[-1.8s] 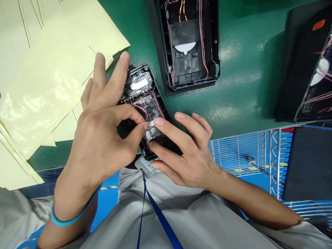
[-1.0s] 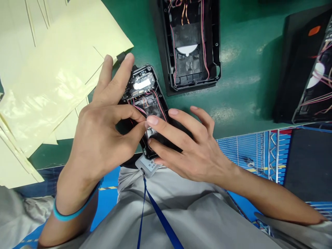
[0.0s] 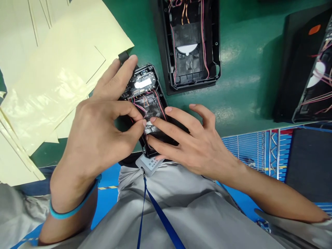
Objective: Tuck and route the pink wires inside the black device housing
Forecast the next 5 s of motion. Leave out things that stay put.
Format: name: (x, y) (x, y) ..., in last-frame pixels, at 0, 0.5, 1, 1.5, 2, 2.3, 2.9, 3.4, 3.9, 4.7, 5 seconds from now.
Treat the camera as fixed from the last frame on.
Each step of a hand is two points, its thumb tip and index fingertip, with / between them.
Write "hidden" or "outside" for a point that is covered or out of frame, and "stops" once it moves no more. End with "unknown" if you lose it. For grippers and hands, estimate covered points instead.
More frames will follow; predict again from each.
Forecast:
right hand: (158, 151)/(151, 137) (163, 144)/(149, 140) (166, 145)/(152, 146) (152, 155)/(149, 150) (150, 157)/(149, 150) (151, 156)/(149, 150) (153, 155)/(151, 150) (153, 155)/(152, 152) (152, 157)/(150, 143) (155, 150)/(145, 148) (163, 138)/(154, 142)

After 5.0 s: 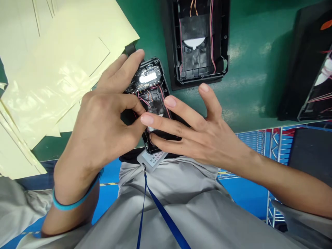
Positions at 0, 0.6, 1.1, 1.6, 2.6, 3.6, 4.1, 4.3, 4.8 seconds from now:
right hand: (167, 133)/(159, 137) (167, 135)/(159, 137) (167, 138)/(150, 144) (167, 137)/(153, 140) (167, 138)/(152, 143) (169, 137)/(152, 140) (170, 139)/(153, 139) (170, 137)/(152, 139) (164, 150)/(151, 145)

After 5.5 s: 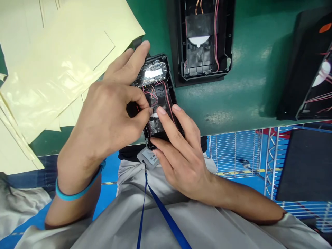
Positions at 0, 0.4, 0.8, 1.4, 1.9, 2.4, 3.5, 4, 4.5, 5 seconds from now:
left hand: (143, 103)/(146, 116) (141, 104)/(144, 117) (143, 104)/(145, 117) (142, 104)/(146, 115) (144, 105)/(149, 115) (144, 103)/(150, 115) (144, 105)/(147, 117) (143, 106)/(146, 116) (141, 105)/(147, 113) (134, 105)/(145, 116)
right hand: (160, 147)/(153, 142) (167, 143)/(154, 143) (167, 143)/(153, 142) (167, 126)/(162, 124) (158, 109)/(155, 115) (155, 107)/(153, 112) (163, 104)/(161, 108) (163, 134)/(159, 133) (157, 148)/(154, 140) (156, 149)/(156, 141)

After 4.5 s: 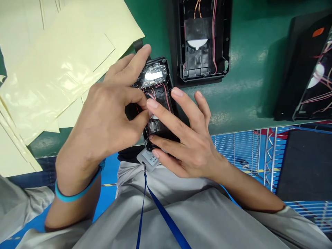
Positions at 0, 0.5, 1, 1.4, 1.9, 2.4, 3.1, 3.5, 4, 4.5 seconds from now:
left hand: (141, 106)/(147, 114) (134, 106)/(145, 117) (139, 107)/(147, 117) (141, 104)/(150, 113) (146, 101)/(150, 109) (146, 105)/(148, 109) (143, 106)/(150, 110) (142, 105)/(151, 109) (140, 105)/(150, 109) (143, 104)/(149, 108)
right hand: (157, 149)/(154, 141) (156, 150)/(156, 142) (157, 151)/(159, 142) (154, 156)/(159, 142) (158, 148)/(155, 142) (152, 151)/(152, 133) (152, 152)/(152, 138) (152, 151)/(151, 139) (154, 149)/(153, 142) (155, 150)/(152, 142)

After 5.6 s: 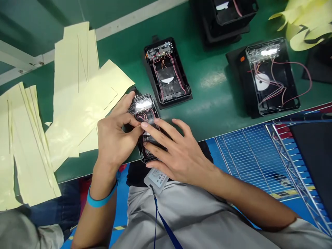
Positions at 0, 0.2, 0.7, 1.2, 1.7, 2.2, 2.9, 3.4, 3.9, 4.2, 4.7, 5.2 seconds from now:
left hand: (142, 124)/(140, 129) (142, 125)/(141, 128) (140, 124)/(135, 126) (145, 131)/(147, 130) (144, 129)/(147, 128) (141, 129)/(145, 129) (141, 132)/(143, 130) (141, 132)/(144, 132) (140, 132)/(143, 132) (145, 131)/(148, 130) (142, 130)/(145, 130) (144, 130)/(148, 130)
right hand: (148, 162)/(146, 143) (149, 161)/(147, 143) (149, 162)/(146, 144) (154, 156)/(152, 155) (148, 162)/(157, 153) (148, 160)/(152, 155) (149, 160)/(151, 156) (150, 161)/(151, 157) (152, 160)/(154, 154) (152, 160)/(153, 154) (153, 159)/(153, 152) (155, 158)/(154, 155)

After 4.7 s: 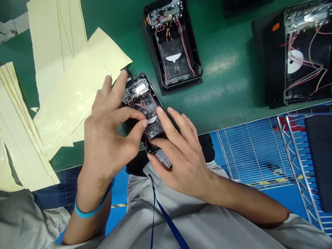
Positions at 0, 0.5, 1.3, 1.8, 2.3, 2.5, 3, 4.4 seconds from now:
left hand: (140, 119)/(144, 119) (143, 119)/(148, 119) (143, 120)/(146, 120) (141, 120)/(144, 121) (141, 119)/(143, 122) (142, 118)/(145, 121) (142, 116)/(146, 121) (142, 112)/(138, 122)
right hand: (154, 152)/(153, 144) (155, 150)/(154, 147) (154, 150)/(155, 149) (158, 151)/(152, 145) (157, 151)/(153, 147) (157, 152)/(152, 146) (155, 154)/(151, 145) (151, 158)/(151, 142)

